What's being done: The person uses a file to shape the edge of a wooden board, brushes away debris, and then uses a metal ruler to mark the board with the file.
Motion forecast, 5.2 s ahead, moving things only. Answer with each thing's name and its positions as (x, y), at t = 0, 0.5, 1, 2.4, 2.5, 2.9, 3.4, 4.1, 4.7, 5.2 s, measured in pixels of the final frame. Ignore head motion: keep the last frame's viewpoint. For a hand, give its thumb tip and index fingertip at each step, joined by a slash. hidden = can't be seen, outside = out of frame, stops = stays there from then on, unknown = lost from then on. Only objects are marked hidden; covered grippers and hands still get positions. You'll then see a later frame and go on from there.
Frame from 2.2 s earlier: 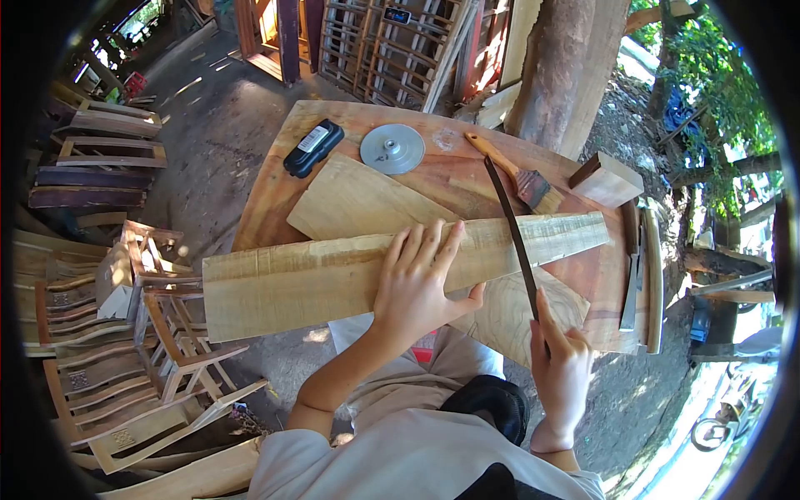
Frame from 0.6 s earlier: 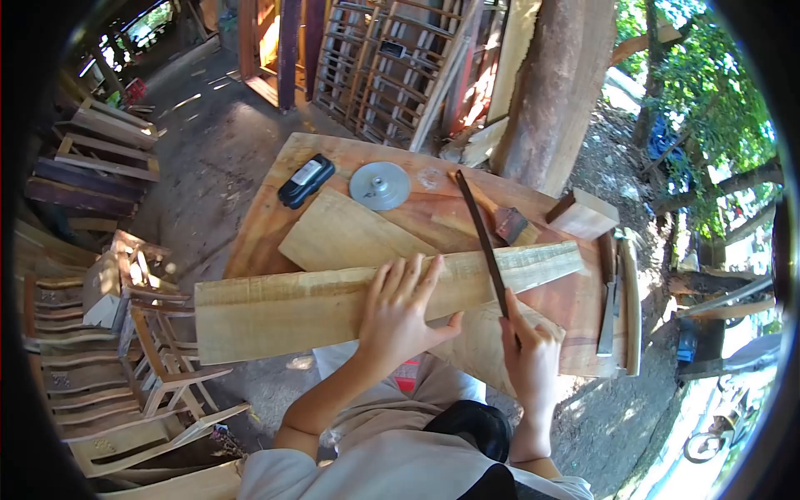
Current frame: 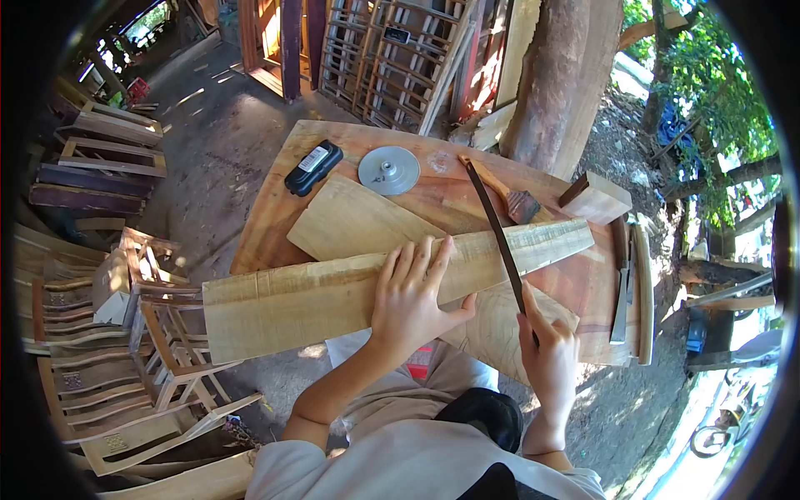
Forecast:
long tapered wooden board: (391, 282) (395, 282) (400, 282) (428, 273) (426, 273) (411, 275) stops
long flat metal file: (500, 237) (506, 256) (505, 239) (578, 257) (580, 253) (574, 238) (565, 226) (578, 234) stops
paintbrush with orange handle: (510, 196) (510, 196) (510, 196) (510, 196) (510, 196) (510, 196) (510, 196) (513, 192) (506, 206) (523, 283)
left hand: (465, 294)/(446, 238) (463, 292)/(446, 237) (465, 294)/(452, 240) (464, 303)/(466, 245) (462, 301)/(464, 243) (461, 308)/(462, 245) (442, 199)/(435, 170) (477, 171)/(481, 156) (434, 189)/(432, 169) (515, 259)/(498, 248)
right hand: (522, 319)/(526, 285) (530, 343)/(532, 306) (525, 305)/(532, 270) (592, 313)/(616, 282) (589, 318)/(618, 281) (578, 299)/(606, 261) (591, 290)/(588, 265) (591, 298)/(594, 272) stops

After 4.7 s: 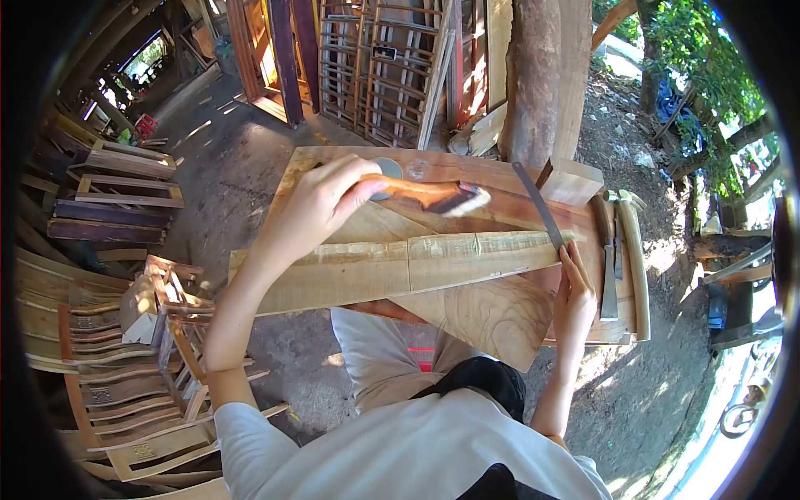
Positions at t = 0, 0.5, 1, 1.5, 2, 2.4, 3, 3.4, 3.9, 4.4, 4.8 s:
paintbrush with orange handle: (428, 194) (467, 257) (468, 231) (475, 221) (468, 209) (436, 165) (441, 182) (453, 185) (458, 201) (440, 209) (440, 203)
left hand: (380, 190)/(378, 176) (459, 238)/(447, 231) (463, 192)/(450, 192) (485, 186)/(463, 179) (489, 207)/(475, 205) (453, 160)/(445, 163) (453, 169)/(451, 179) (467, 172)/(461, 182) (471, 186)/(465, 195) (449, 193)/(444, 198) (449, 186)/(444, 192)

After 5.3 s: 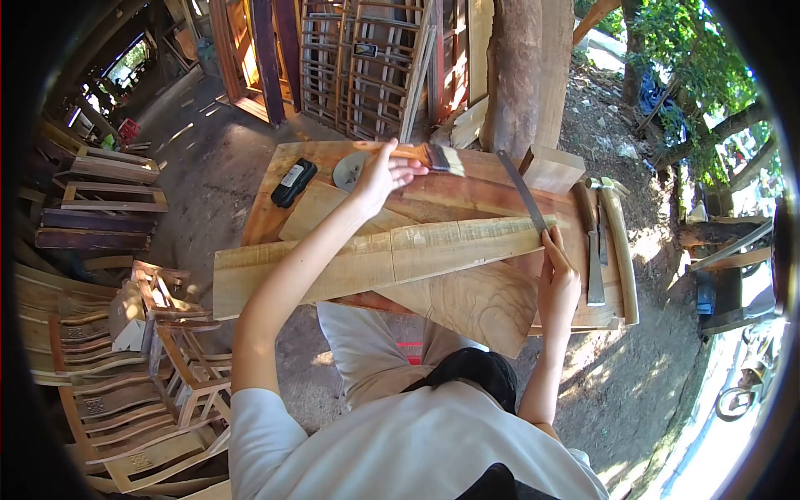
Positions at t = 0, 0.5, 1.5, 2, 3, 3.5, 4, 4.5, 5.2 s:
long flat metal file: (531, 204) (525, 202) (458, 205) (458, 217) (459, 219) (467, 231) (464, 227) (465, 229) (454, 213)
left hand: (392, 135)/(413, 151) (398, 241)/(374, 187) (438, 261)/(395, 210) (451, 252)/(412, 205) stops
right hand: (551, 256)/(547, 234) (546, 253)/(546, 234) (506, 286)/(489, 230) (507, 304)/(490, 241) (502, 304)/(488, 243) (511, 317)/(497, 256) (508, 320)/(495, 259) (508, 321)/(495, 260) (496, 295)/(483, 236)

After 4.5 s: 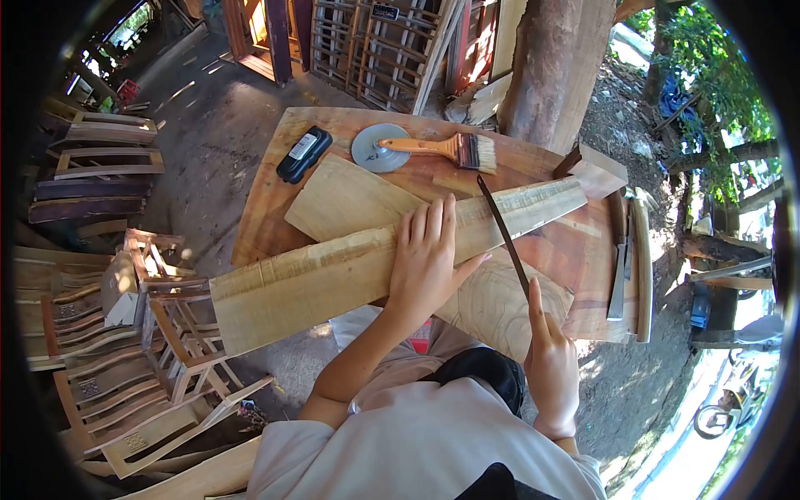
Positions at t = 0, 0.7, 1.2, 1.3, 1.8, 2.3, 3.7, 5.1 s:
long flat metal file: (505, 232) (495, 213) (498, 216) (491, 202) (495, 209) (497, 211) (503, 228) (499, 221)
right hand: (537, 337)/(537, 275) (528, 308)/(527, 245) (538, 319)/(530, 255) (529, 298)/(519, 235) (532, 305)/(521, 242) (531, 305)/(522, 243) (538, 331)/(529, 266) (535, 322)/(525, 260)

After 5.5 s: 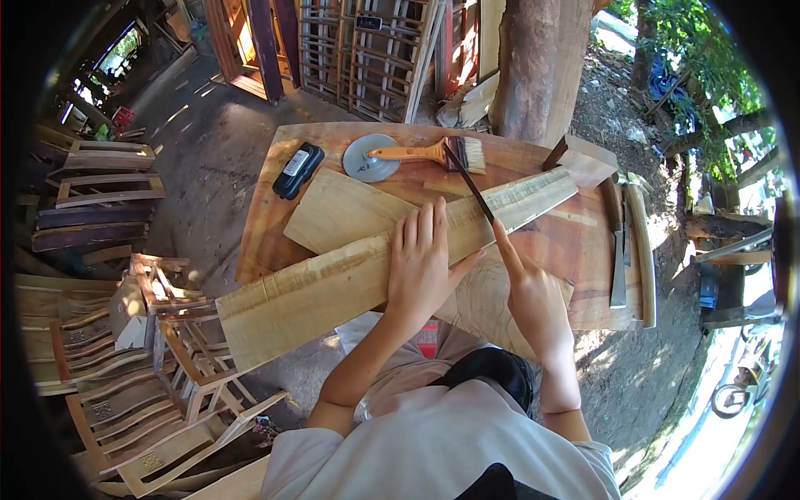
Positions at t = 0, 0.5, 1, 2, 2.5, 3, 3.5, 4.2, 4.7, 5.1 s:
long flat metal file: (479, 196) (481, 202) (478, 195) (480, 196) (482, 201) (488, 215) (494, 227) (486, 213) (490, 218) (493, 222)
right hand: (519, 283)/(505, 224) (521, 287)/(506, 229) (517, 281)/(502, 223) (521, 287)/(505, 229) (521, 294)/(506, 236) (527, 306)/(513, 249) (532, 321)/(519, 264) (529, 306)/(513, 246) (533, 309)/(516, 248) (537, 320)/(524, 259)

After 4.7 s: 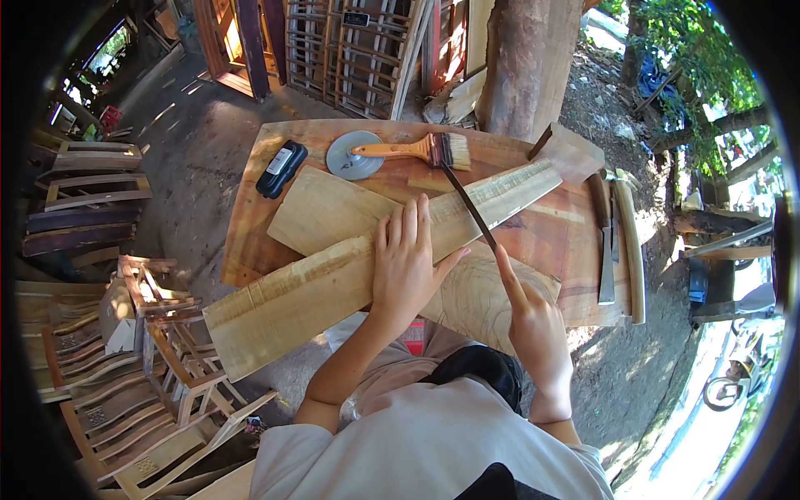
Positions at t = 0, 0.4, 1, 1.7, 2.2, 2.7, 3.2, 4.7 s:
long flat metal file: (475, 215) (478, 219) (469, 204) (469, 206) (471, 207) (469, 204) stops
right hand: (520, 307)/(501, 246) (524, 318)/(510, 256) (514, 297)/(498, 236) (520, 311)/(502, 249) (516, 309)/(499, 247) (516, 305)/(495, 243) (510, 290)/(494, 229) (511, 290)/(492, 228)

